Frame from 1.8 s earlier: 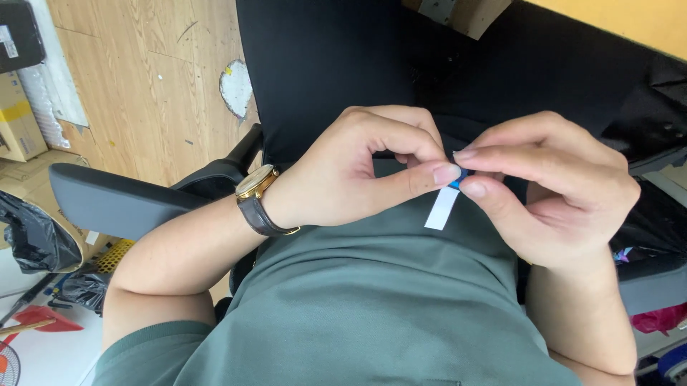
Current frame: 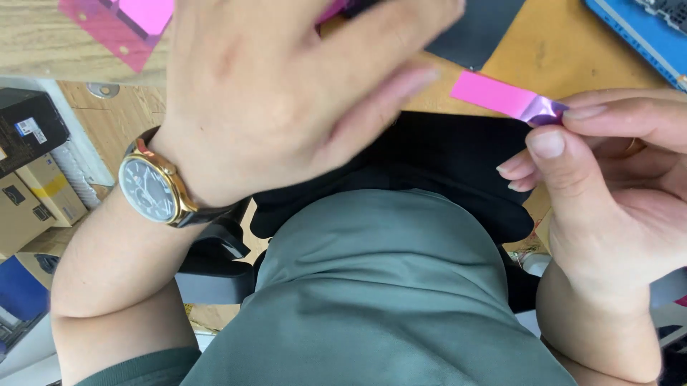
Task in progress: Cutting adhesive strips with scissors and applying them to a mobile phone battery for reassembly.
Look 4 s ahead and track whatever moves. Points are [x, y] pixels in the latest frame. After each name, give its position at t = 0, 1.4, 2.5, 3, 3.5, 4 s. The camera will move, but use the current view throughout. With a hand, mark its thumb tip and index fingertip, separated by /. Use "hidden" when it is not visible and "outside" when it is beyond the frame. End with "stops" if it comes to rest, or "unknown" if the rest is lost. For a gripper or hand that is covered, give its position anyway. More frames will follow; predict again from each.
pink adhesive strip with pull tab: [521, 104] [495, 55] [491, 20] [484, 21] [481, 46] [487, 55]
left hand: [452, 87]/[447, 6] [452, 72]/outside [474, 91]/[484, 1] [460, 91]/outside [397, 103]/[410, 2] [384, 104]/[396, 3]
right hand: [541, 127]/[577, 125] [510, 67]/[532, 67] [503, 63]/[527, 60] [504, 84]/[520, 57] [445, 113]/[463, 37] [449, 103]/[464, 32]

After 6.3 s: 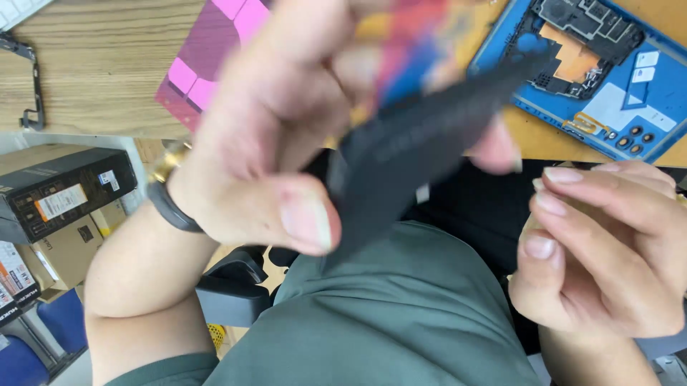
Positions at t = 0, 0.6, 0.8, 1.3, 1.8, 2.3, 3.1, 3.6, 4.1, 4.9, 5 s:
black L-shaped phone battery: [413, 150] [406, 260] [392, 270] [385, 277] [385, 255] [387, 252] [379, 262] [380, 259] [387, 256] [386, 246] [393, 250]
pink adhesive strip with pull tab: hidden [438, 239] [435, 247] [440, 256] [420, 227] [428, 225] [405, 245] [422, 236] [425, 235] [431, 231] [436, 232]
left hand: [338, 281]/[429, 41] [391, 248]/[433, 233] [380, 258]/[423, 245] [374, 258]/[421, 256] [364, 235]/[409, 233] [367, 226]/[408, 233] [356, 243]/[388, 256] [351, 234]/[395, 249] [360, 235]/[398, 249] [378, 269]/[396, 231] [401, 297]/[401, 227]
right hand: [546, 235]/[544, 206] [454, 248]/[446, 233] [443, 247]/[437, 243] [444, 249]/[439, 264] [449, 221]/[445, 195] [427, 246]/[425, 227] [407, 280]/[410, 237] [432, 229]/[422, 222] [428, 254]/[419, 233] [433, 228]/[427, 232] [435, 228]/[427, 236]

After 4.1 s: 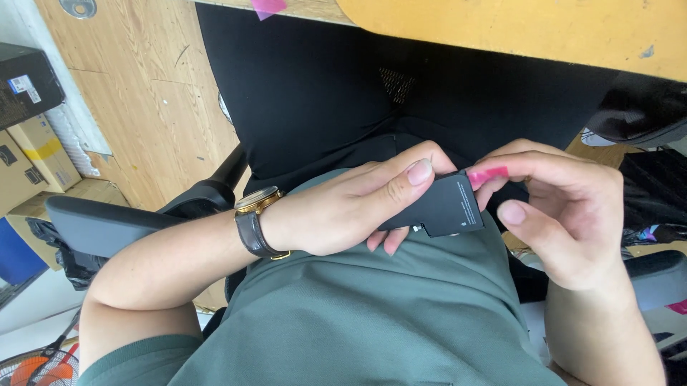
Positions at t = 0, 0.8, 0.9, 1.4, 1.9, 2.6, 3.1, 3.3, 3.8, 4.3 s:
black L-shaped phone battery: [435, 204] [433, 189] [435, 195] [427, 199] [417, 197] outside outside stops
pink adhesive strip with pull tab: [480, 177] [489, 173] [493, 175] [478, 161] [482, 164] [551, 12] outside stops
pink adhesive strip with pull tab: hidden hidden hidden hidden hidden hidden [151, 18] outside [373, 158] [397, 178]
left hand: [429, 171]/[455, 196] [452, 226]/[468, 169] [466, 263]/[472, 163] [464, 256]/[522, 166] [442, 190]/[507, 189] outside outside outside [335, 182]/[338, 161] [382, 189]/[392, 179]
right hand: [494, 203]/[477, 174] [512, 167]/[493, 173] [517, 168]/[496, 179] [624, 196]/[566, 170] [588, 344]/[530, 226] outside outside [325, 90]/[334, 60] [381, 157]/[387, 159] [391, 188]/[406, 172]

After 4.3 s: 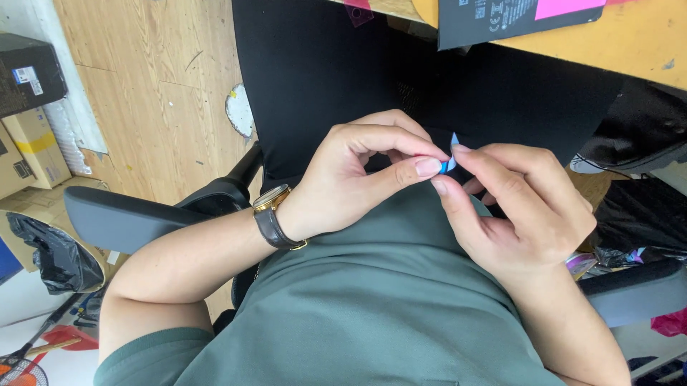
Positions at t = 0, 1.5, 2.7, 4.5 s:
pink adhesive strip with pull tab: [451, 159] [475, 135] outside outside
left hand: [437, 168]/[447, 159] [434, 146]/[443, 147] outside outside
right hand: [443, 169]/[459, 154] [522, 93]/[512, 99] outside outside

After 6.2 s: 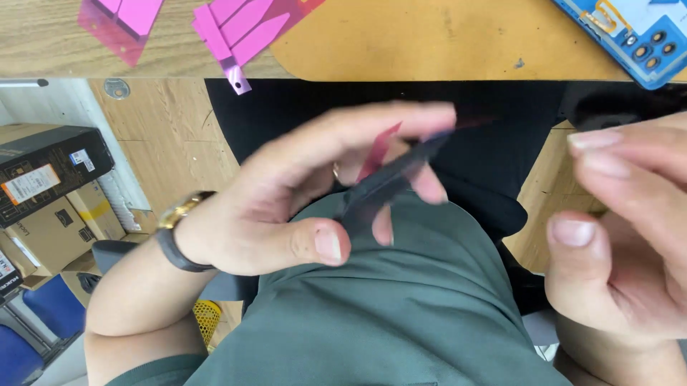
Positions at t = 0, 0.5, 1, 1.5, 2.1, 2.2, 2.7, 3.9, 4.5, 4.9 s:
black L-shaped phone battery: [386, 182] [376, 255] [357, 256] [350, 250] [352, 249] [357, 250] [358, 250] [361, 257] stops
pink adhesive strip with pull tab: [456, 129] [402, 206] [388, 206] [377, 196] [367, 197] [375, 198] [378, 200] [381, 210] [388, 217] [393, 221]
pink adhesive strip with pull tab: [376, 153] [437, 231] [420, 236] [424, 227] [418, 215] [424, 219] [425, 220] [420, 234] [419, 242] [420, 244]
left hand: [351, 252]/[416, 106] [356, 250]/[431, 230] [340, 241]/[413, 240] [325, 225]/[406, 241] [317, 238]/[365, 279] [323, 240]/[377, 274] [328, 242]/[390, 268] [330, 255]/[390, 271] [332, 257]/[405, 263] [341, 258]/[405, 267]
right hand: [576, 209]/[591, 158] [463, 220]/[451, 207] [444, 209]/[432, 229] [458, 221]/[451, 239] [437, 228]/[435, 211] [440, 226]/[443, 211] [441, 219]/[448, 212] [438, 229]/[438, 216] [439, 236]/[433, 230] [435, 238]/[435, 238]

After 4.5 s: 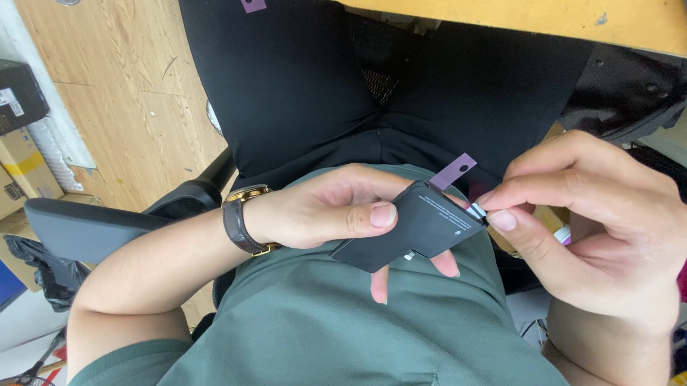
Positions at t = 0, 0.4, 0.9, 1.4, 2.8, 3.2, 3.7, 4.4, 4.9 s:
pink adhesive strip with pull tab: [449, 175] [453, 180] [456, 181] [445, 159] [452, 170] [452, 171] [453, 168] [450, 164] [438, 159]
pink adhesive strip with pull tab: [479, 208] [477, 211] [478, 211] [495, 187] [493, 198] stops
left hand: [387, 219]/[454, 233] [396, 221]/[453, 238] [399, 220]/[455, 241] [386, 211]/[438, 242] [396, 211]/[440, 249] [396, 212]/[441, 249] [396, 211]/[445, 245] [396, 203]/[449, 240] [385, 209]/[458, 236]
right hand: [493, 203]/[487, 196] [485, 206]/[485, 206] [487, 202]/[485, 209] [526, 192]/[504, 175] [483, 196]/[492, 193] [482, 200]/[491, 202] [484, 199]/[489, 203] [488, 201]/[487, 200] [504, 196]/[484, 192]

